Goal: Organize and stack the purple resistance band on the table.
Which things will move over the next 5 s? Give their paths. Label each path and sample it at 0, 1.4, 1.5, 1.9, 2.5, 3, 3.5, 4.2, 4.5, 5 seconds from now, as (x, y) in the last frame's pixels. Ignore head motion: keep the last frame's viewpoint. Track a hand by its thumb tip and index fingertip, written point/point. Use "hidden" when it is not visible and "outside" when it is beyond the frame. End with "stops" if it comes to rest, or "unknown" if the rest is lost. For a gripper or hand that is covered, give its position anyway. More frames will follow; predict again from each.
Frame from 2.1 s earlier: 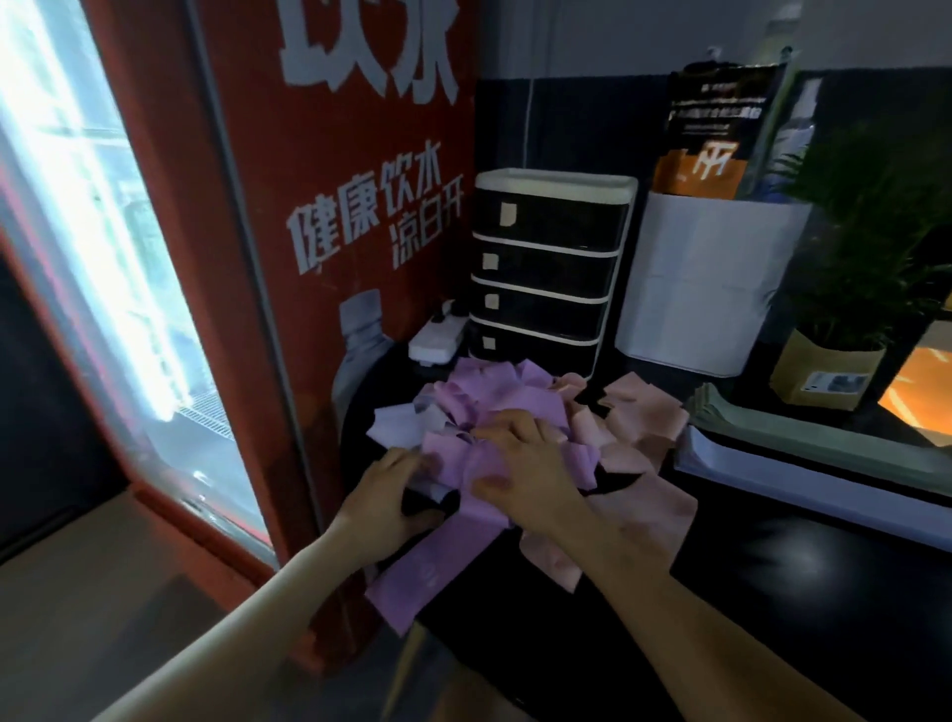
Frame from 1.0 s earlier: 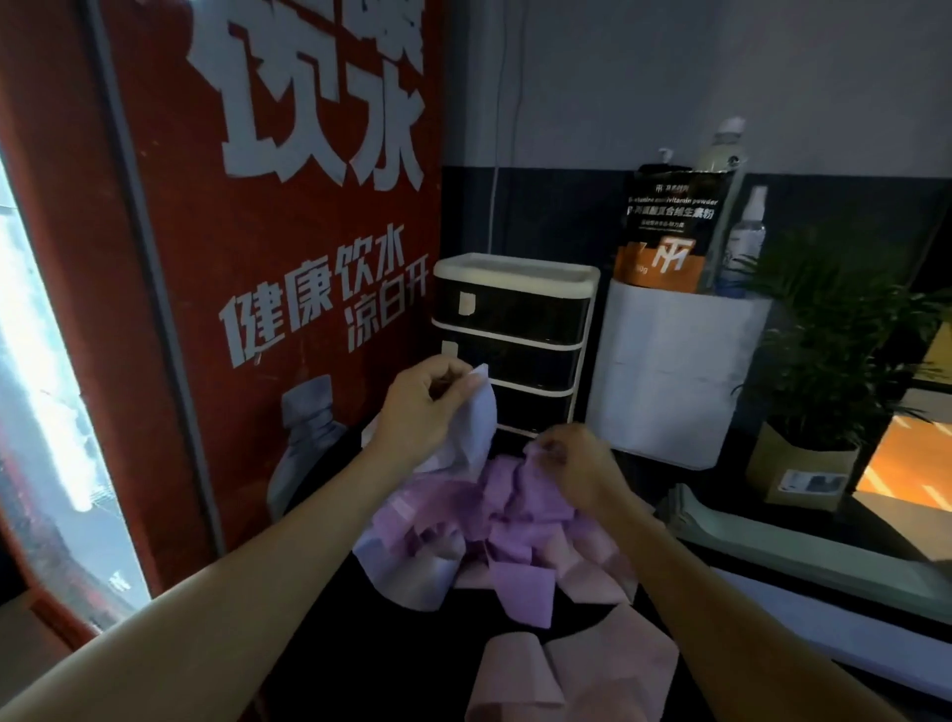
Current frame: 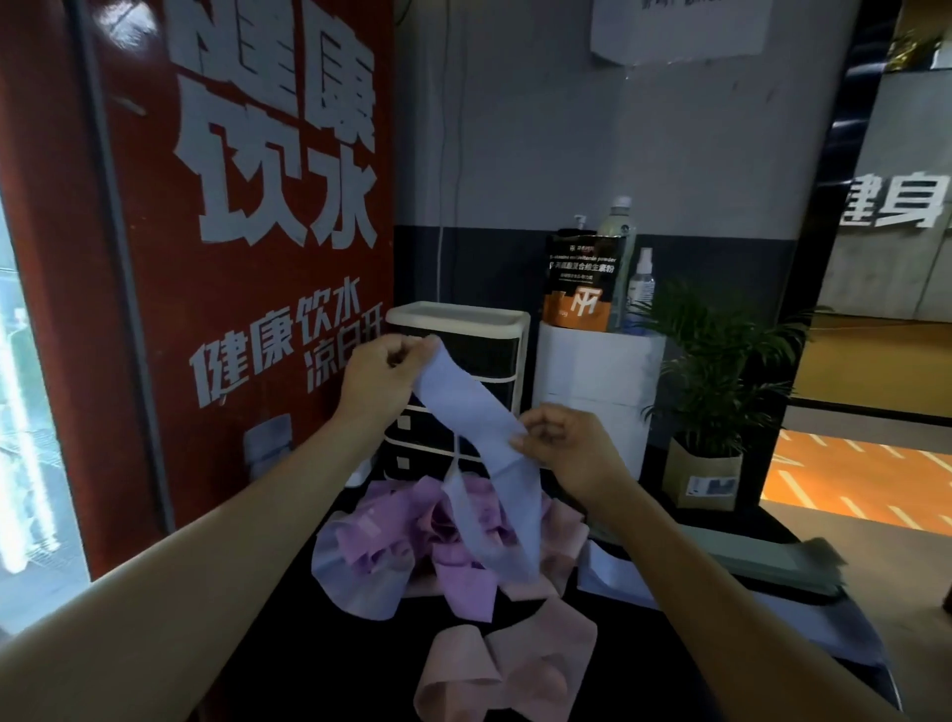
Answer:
lavender resistance band: (495, 447) (541, 463) (566, 472) (627, 485) (671, 538) (734, 582) (732, 595) (745, 596) stops
left hand: (432, 337)/(432, 368) (544, 366)/(562, 378) (565, 369)/(581, 380) (542, 388)/(554, 394) (529, 466)/(533, 467) (580, 512)/(580, 517) (595, 554)/(582, 553) (601, 558)/(584, 558) (598, 545)/(596, 551) (588, 579)/(593, 553)
right hand: (507, 441)/(511, 437) (573, 381)/(565, 365) (575, 385)/(563, 367) (607, 488)/(653, 488) (780, 576)/(797, 595) (847, 594)/(852, 598) (848, 602)/(851, 607) (688, 595)/(688, 570) (683, 601)/(678, 589) (685, 606)/(673, 585)

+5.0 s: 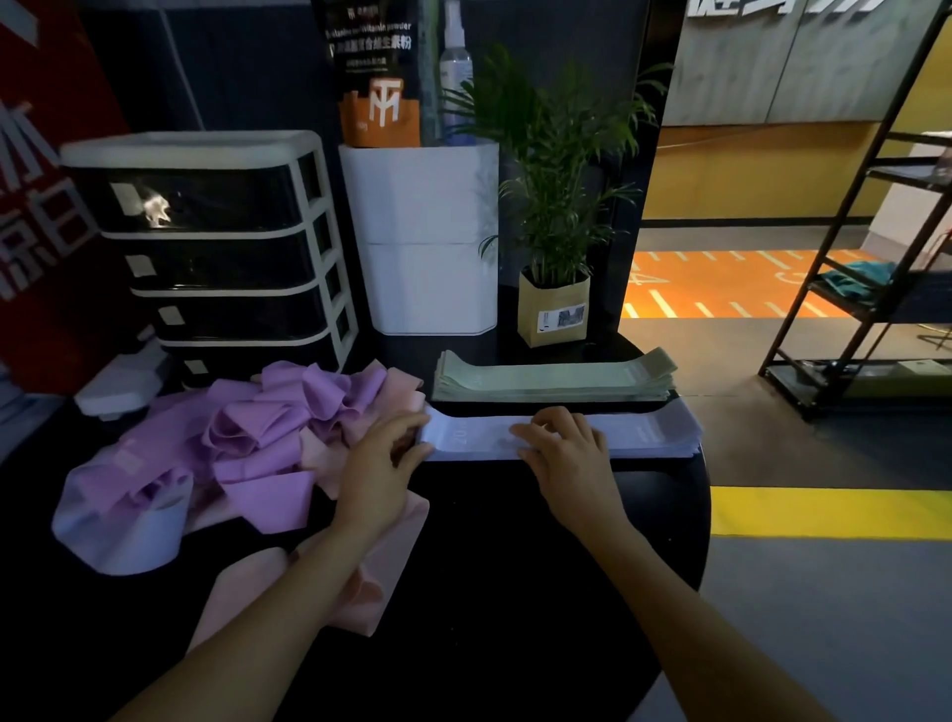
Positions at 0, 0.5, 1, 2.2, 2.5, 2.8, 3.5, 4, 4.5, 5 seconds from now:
lavender resistance band: (122, 533) (122, 533) (122, 533) (62, 351) (59, 365) (132, 359) (211, 427) (248, 508) (279, 422) (481, 397)
left hand: (426, 447)/(429, 419) (429, 444)/(427, 419) (261, 492)/(268, 466) (42, 240)/(48, 220) (36, 258)/(58, 247) (107, 384)/(110, 298) (95, 400)/(82, 428) (118, 521)/(115, 503) (144, 410)/(125, 420) (352, 374)/(334, 368)
right hand: (526, 448)/(514, 430) (525, 445)/(513, 429) (352, 468)/(342, 448) (138, 366)/(159, 351) (208, 283)/(208, 305) (276, 270)/(246, 267) (367, 352)/(370, 378) (412, 458)/(386, 445) (460, 401)/(462, 413) (616, 383)/(635, 385)

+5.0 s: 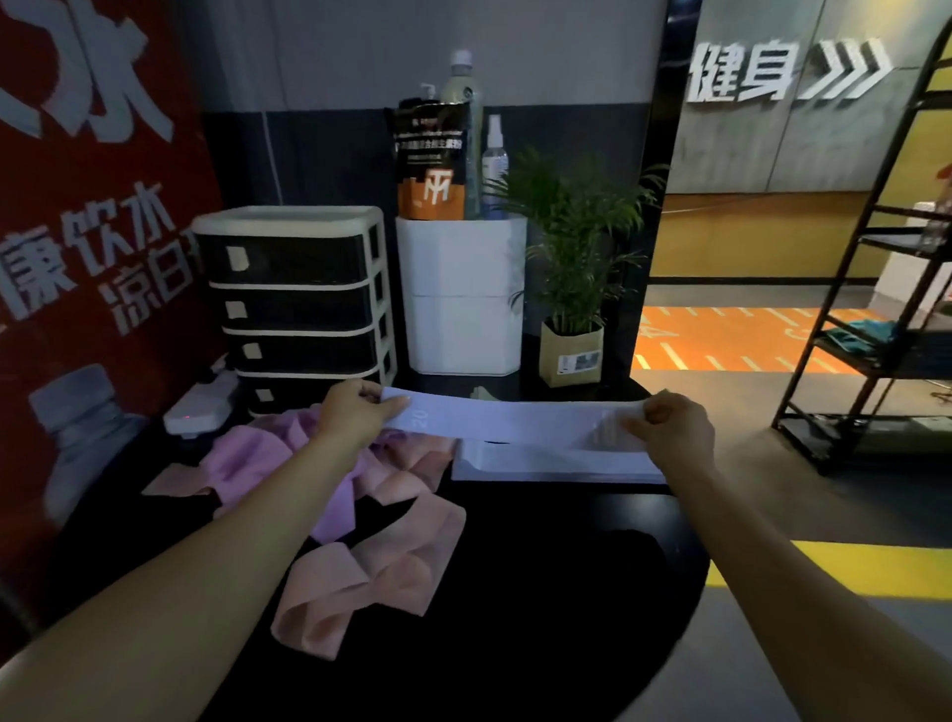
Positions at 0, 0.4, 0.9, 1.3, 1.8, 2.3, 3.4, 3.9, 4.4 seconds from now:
lavender resistance band: (513, 421) (566, 446) (568, 459) (573, 458) (575, 461) (576, 461) (596, 460) stops
bunch of purple resistance bands: (275, 462) (275, 462) (275, 462) (275, 462) (275, 462) (275, 462) (276, 468) (200, 387) (228, 458)
left hand: (405, 401)/(390, 397) (467, 428)/(456, 421) (480, 442)/(463, 435) (482, 443)/(462, 434) (472, 461)/(465, 428) (470, 466)/(466, 443) (297, 498)/(275, 442) (212, 386)/(195, 354) (240, 470)/(228, 437)
right hand: (625, 415)/(641, 418) (680, 431)/(688, 427) (690, 446)/(686, 434) (556, 464)/(554, 447) (558, 466)/(551, 453) (560, 468)/(554, 457) (339, 466)/(340, 431) (262, 357)/(232, 333) (332, 462)/(315, 443)

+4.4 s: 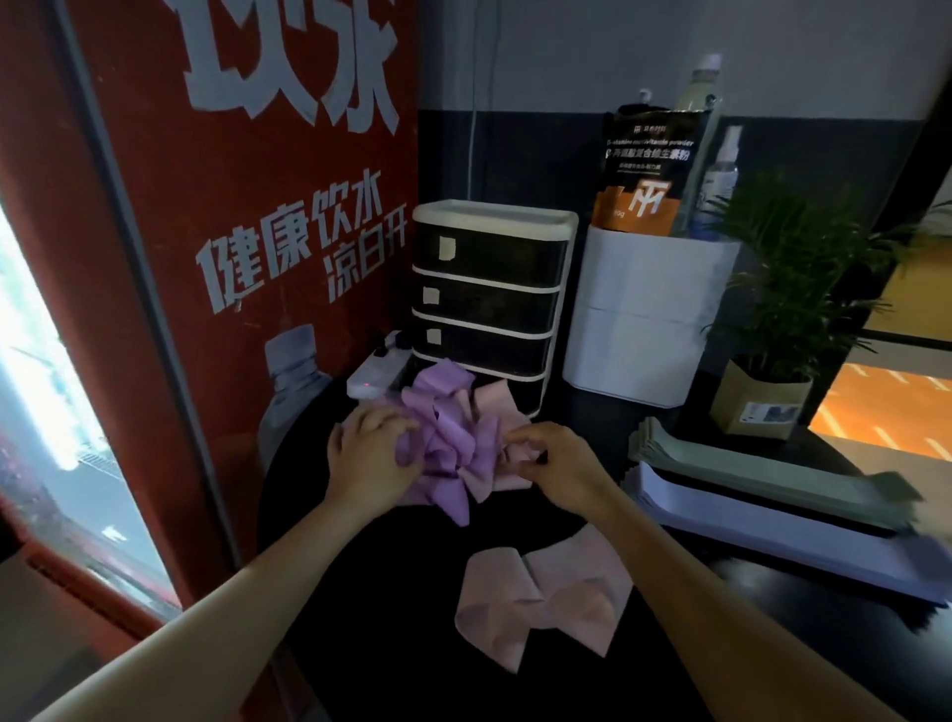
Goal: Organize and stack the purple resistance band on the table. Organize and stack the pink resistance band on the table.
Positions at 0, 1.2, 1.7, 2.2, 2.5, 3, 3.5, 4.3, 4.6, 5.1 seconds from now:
pink resistance band: (544, 598) (526, 539) (542, 551) (559, 456) (581, 476) (601, 493) (617, 565) (723, 602) (732, 609) (742, 629)
bunch of purple resistance bands: (436, 439) (412, 429) stops
left hand: (428, 450)/(419, 415) (519, 476)/(518, 489) (550, 429)/(555, 450) (468, 446)/(468, 453) (453, 493)/(453, 501) (463, 477)/(477, 484) (466, 533)/(487, 517) (554, 532)/(562, 510) (560, 530)/(570, 520) (570, 533)/(576, 516)
right hand: (514, 464)/(498, 440) (566, 481)/(561, 495) (560, 428)/(568, 448) (704, 392)/(699, 407) (743, 420)/(747, 434) (760, 471)/(751, 473) (775, 544)/(761, 544) (901, 650)/(889, 652) (918, 655)/(889, 631) (870, 621)/(875, 594)

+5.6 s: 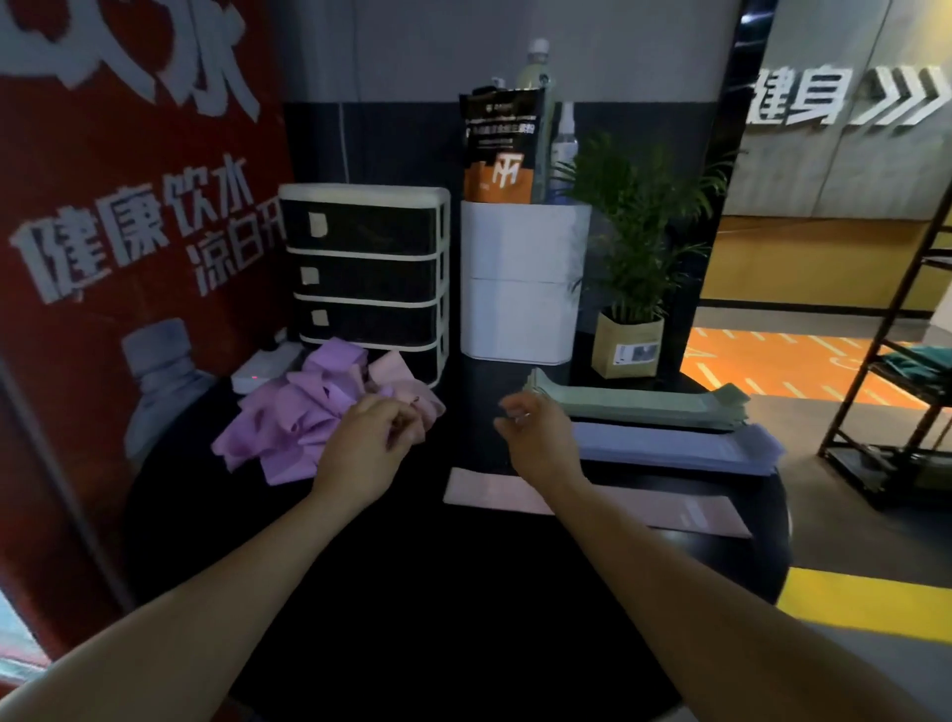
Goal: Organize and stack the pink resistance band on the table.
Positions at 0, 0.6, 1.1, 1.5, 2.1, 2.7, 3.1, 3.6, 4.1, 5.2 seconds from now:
pink resistance band: (408, 387) (404, 398) (403, 344) (387, 333) (433, 321) (409, 282) (432, 288) (446, 342) (475, 396) (476, 507)
pink resistance band: hidden hidden hidden hidden (328, 296) (369, 381) (372, 393) (381, 463) stops
left hand: (409, 429)/(414, 416) (369, 406)/(368, 377) (362, 374)/(363, 369) (374, 323)/(375, 320) (298, 229)/(304, 246) (370, 317)/(362, 325) (358, 310)/(344, 294) (381, 286)/(388, 309) (421, 399)/(411, 419) (429, 421)/(431, 431)
right hand: (499, 419)/(501, 407) (411, 394)/(421, 404) (403, 284)/(410, 306) (388, 267)/(384, 277) (423, 269)/(426, 264) (411, 198)/(405, 198) (448, 186)/(444, 188) (480, 283)/(484, 287) (562, 296)/(557, 313) (505, 411)/(495, 401)

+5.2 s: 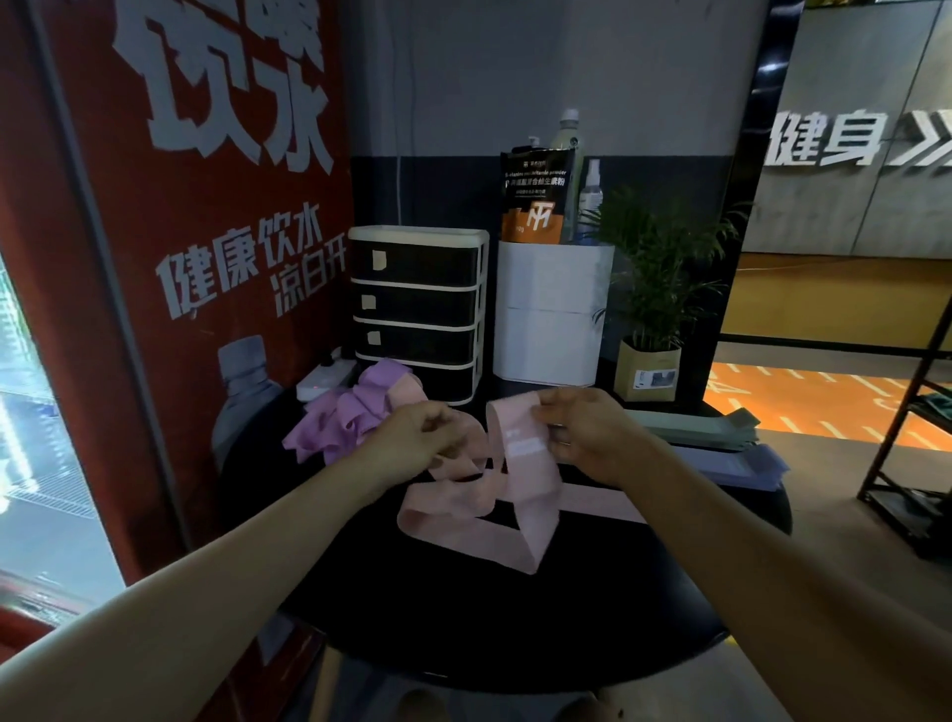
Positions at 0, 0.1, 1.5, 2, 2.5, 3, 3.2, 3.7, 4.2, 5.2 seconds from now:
pink resistance band: (506, 484) (500, 475) (535, 413) (531, 426) (558, 419) (571, 442) (574, 455) (589, 484) (607, 493) (614, 503)
left hand: (469, 419)/(470, 427) (500, 427)/(500, 432) (559, 301)/(585, 317) (579, 318)/(583, 327) (500, 446)/(495, 443) (467, 465)/(446, 476) (458, 474)/(456, 466) (476, 463)/(475, 451) (502, 462)/(488, 448) (503, 479)/(489, 465)
right hand: (530, 413)/(523, 405) (527, 406)/(516, 389) (589, 296)/(571, 299) (589, 292)/(581, 316) (668, 316)/(649, 320) (713, 379)/(695, 385) (716, 412)/(709, 421) (735, 486)/(733, 504) (748, 498)/(739, 513) (578, 505)/(570, 485)

